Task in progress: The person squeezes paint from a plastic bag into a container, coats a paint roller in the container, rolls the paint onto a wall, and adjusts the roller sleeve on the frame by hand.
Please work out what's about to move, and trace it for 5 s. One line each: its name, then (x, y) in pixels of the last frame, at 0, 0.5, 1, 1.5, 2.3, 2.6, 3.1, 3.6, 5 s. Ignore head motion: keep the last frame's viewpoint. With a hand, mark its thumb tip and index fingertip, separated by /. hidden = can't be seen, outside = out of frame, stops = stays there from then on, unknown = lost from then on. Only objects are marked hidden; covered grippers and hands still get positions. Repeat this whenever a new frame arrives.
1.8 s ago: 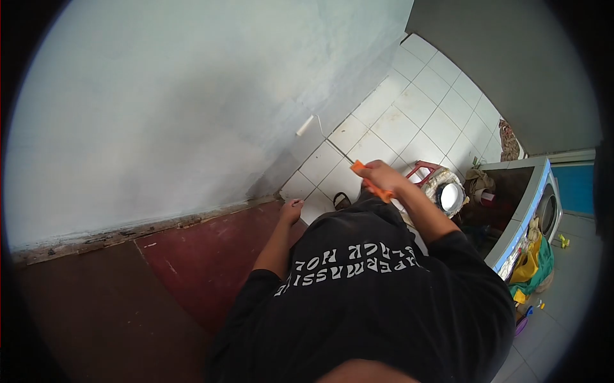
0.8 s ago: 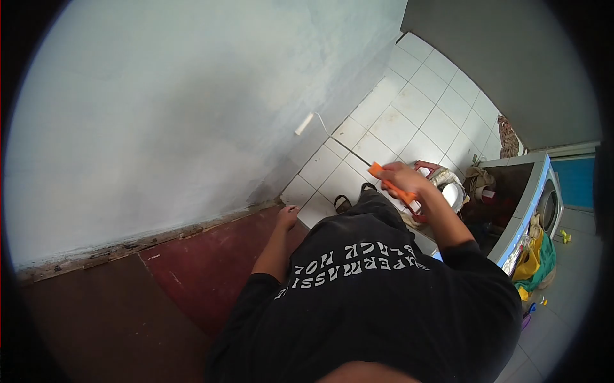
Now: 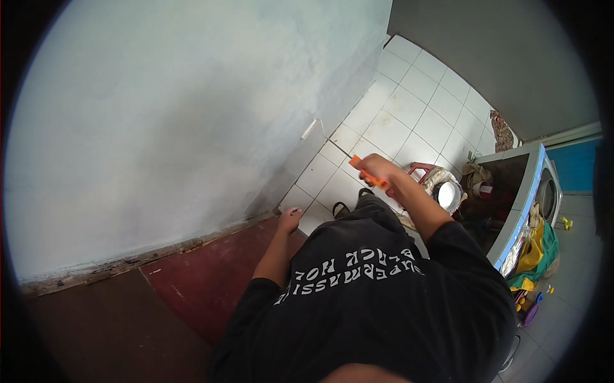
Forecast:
paint roller with orange handle: (343, 150) (378, 136) (376, 150) (376, 133) (370, 135) (361, 136) (358, 127) (369, 123) (376, 110)
left hand: (301, 210)/(298, 210) (299, 212)/(297, 212) (308, 202)/(305, 202) (333, 175)/(331, 176) (314, 191)/(312, 194) (313, 191)/(311, 193) (306, 191)/(304, 193) (318, 184)/(315, 185) (328, 162)/(324, 164)
right hand: (358, 164)/(362, 172) (420, 168)/(413, 172) (398, 167)/(402, 172) (412, 157)/(413, 168) (402, 162)/(400, 167) (385, 157)/(386, 162) (378, 147)/(380, 153) (392, 144)/(392, 148) (398, 129)/(399, 135)

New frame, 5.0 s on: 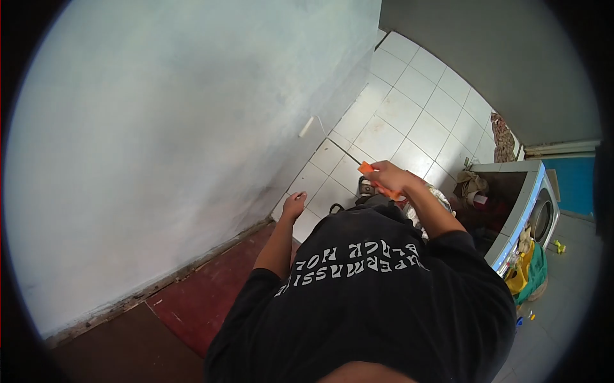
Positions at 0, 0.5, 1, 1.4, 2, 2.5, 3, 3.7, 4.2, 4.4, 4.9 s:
paint roller with orange handle: (347, 153) (354, 147) (375, 144) (384, 132) (378, 125) (363, 122) (383, 127) (392, 102) (414, 95) (395, 92) (422, 85)
left hand: (305, 193)/(303, 193) (314, 187)/(311, 187) (311, 188)/(310, 189) (313, 179)/(312, 182) (328, 173)/(326, 175) (319, 172)/(317, 173) (319, 164)/(317, 167) (325, 153)/(323, 157) (330, 145)/(327, 149) (335, 142)/(331, 146) (348, 130)/(344, 134)
right hand: (369, 175)/(371, 180) (371, 169)/(372, 175) (408, 174)/(400, 169) (418, 160)/(410, 163) (399, 146)/(397, 150) (372, 141)/(375, 147) (415, 162)/(411, 166) (413, 128)/(413, 136) (449, 125)/(439, 125) (410, 109)/(408, 117) (451, 108)/(439, 109)

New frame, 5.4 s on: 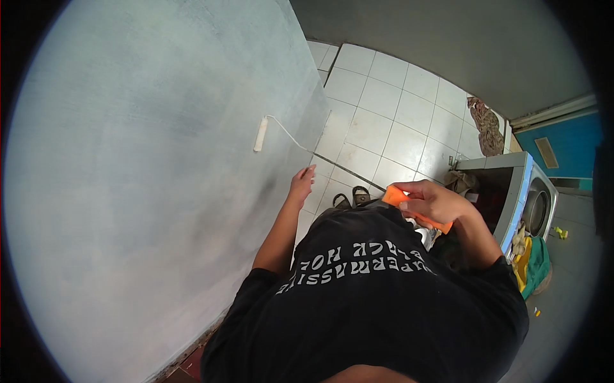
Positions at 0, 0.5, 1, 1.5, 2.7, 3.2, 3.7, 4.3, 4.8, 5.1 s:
paint roller with orange handle: (351, 173) (338, 155) (344, 146) (346, 145) (399, 101) (373, 95) (374, 94) (383, 97) (385, 110) (411, 83)
left hand: (313, 168)/(315, 170) (310, 180)/(311, 183) (304, 187)/(305, 189) (302, 188)/(303, 192) (360, 118)/(362, 125) (368, 128)/(367, 134) (390, 162)/(389, 166) (387, 175)/(383, 177) (385, 183)/(383, 185) (386, 193)/(384, 195)
right hand: (400, 202)/(387, 197) (359, 174)/(357, 172) (369, 165)/(365, 161) (379, 170)/(373, 167) (433, 111)/(441, 120) (394, 100)/(402, 108) (387, 96)/(396, 104) (405, 101)/(412, 108) (404, 119)/(410, 124) (442, 97)/(442, 107)

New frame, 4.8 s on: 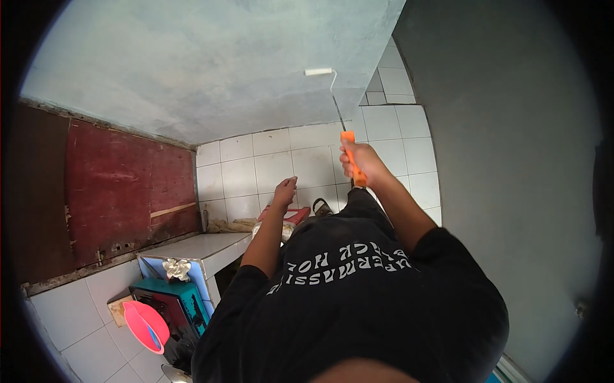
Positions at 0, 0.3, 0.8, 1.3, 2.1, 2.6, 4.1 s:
paint roller with orange handle: (342, 121) (364, 109) (339, 113) (371, 110) (380, 106) (399, 103) (423, 101)
right hand: (346, 141)/(345, 151) (375, 145)/(369, 154) (341, 129)/(340, 136) (381, 138)/(374, 147) (396, 137)/(387, 144) (412, 141)/(400, 145) (440, 139)/(427, 142)

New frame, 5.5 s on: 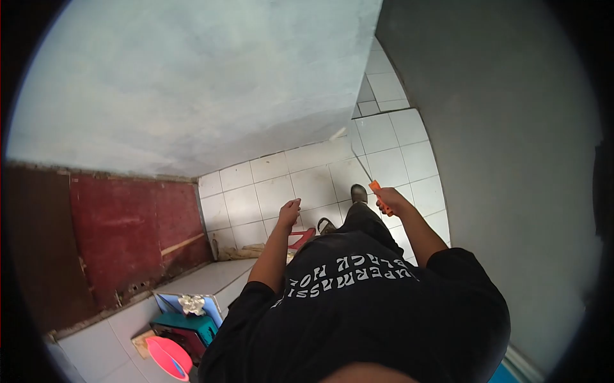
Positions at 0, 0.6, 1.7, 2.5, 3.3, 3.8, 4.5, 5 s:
paint roller with orange handle: (365, 170) (305, 166) (237, 170) (193, 178) (175, 191) (193, 192) (162, 191) (157, 192)
left hand: (300, 199)/(300, 201) (291, 207)/(295, 211) (229, 213)/(235, 213) (176, 221)/(183, 222) (149, 218)/(153, 217) (150, 204)/(154, 205) (155, 204)/(158, 206) (156, 206)/(159, 207)
right hand: (372, 187)/(374, 196) (343, 186)/(347, 177) (259, 172)/(262, 169) (201, 177)/(205, 175) (179, 196)/(179, 197) (192, 199)/(192, 204) (162, 207)/(163, 212) (160, 209)/(160, 216)

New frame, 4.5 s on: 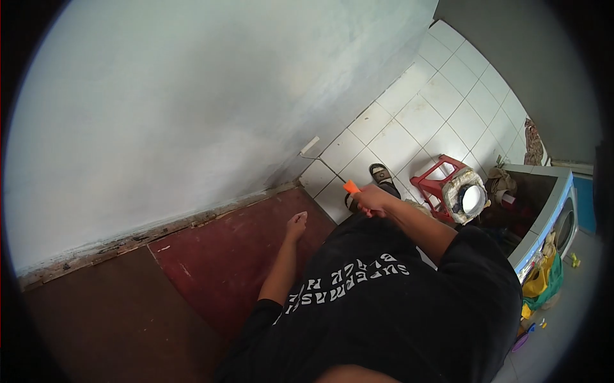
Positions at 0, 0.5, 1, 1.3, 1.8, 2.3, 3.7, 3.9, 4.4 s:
paint roller with orange handle: (335, 172) (331, 176) (329, 183) (338, 188) (331, 196) (333, 198) (323, 181) (328, 177) (332, 176)
left hand: (306, 213)/(307, 214) (306, 215)/(307, 216) (305, 213)/(307, 213) (306, 209)/(307, 210) (306, 204)/(309, 205) (307, 208)/(309, 209) (295, 220)/(297, 219) (299, 220)/(301, 218) (304, 225)/(305, 224)
right hand: (348, 192)/(353, 199) (349, 196)/(355, 205) (352, 203)/(356, 211) (379, 222)/(381, 231) (377, 232)/(374, 237) (383, 236)/(382, 243) (324, 201)/(327, 203) (331, 202)/(335, 206) (338, 199)/(339, 201)

